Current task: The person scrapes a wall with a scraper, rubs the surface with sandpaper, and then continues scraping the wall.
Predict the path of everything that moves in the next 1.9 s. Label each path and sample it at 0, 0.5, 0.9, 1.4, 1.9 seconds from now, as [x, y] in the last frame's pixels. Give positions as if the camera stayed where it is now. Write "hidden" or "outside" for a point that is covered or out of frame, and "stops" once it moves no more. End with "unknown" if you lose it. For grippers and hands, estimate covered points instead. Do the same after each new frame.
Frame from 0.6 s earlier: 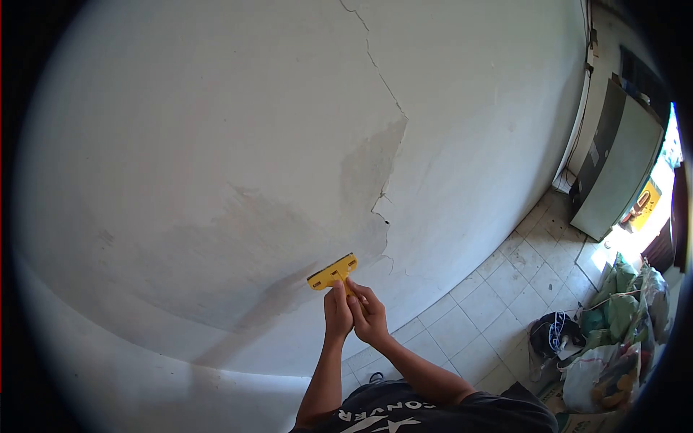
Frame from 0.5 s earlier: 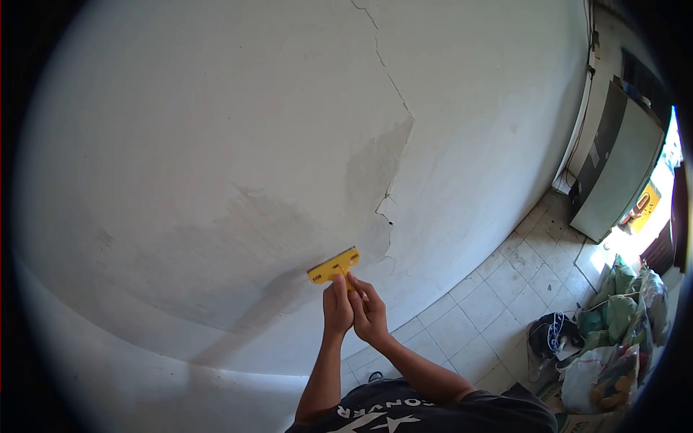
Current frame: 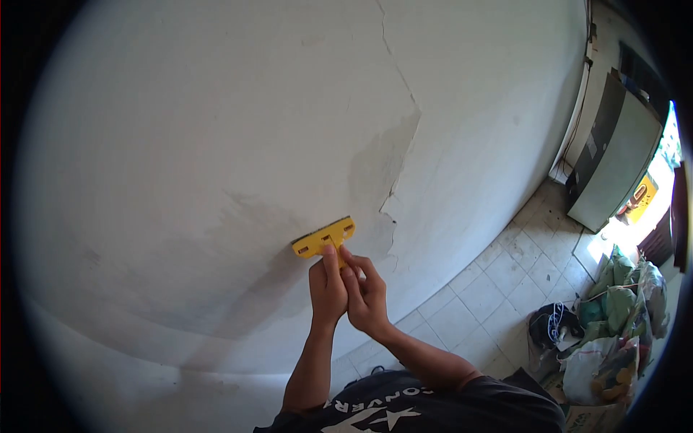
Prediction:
yellow wall scraper: [325, 239] [324, 252] [322, 246] [328, 237] [325, 255]

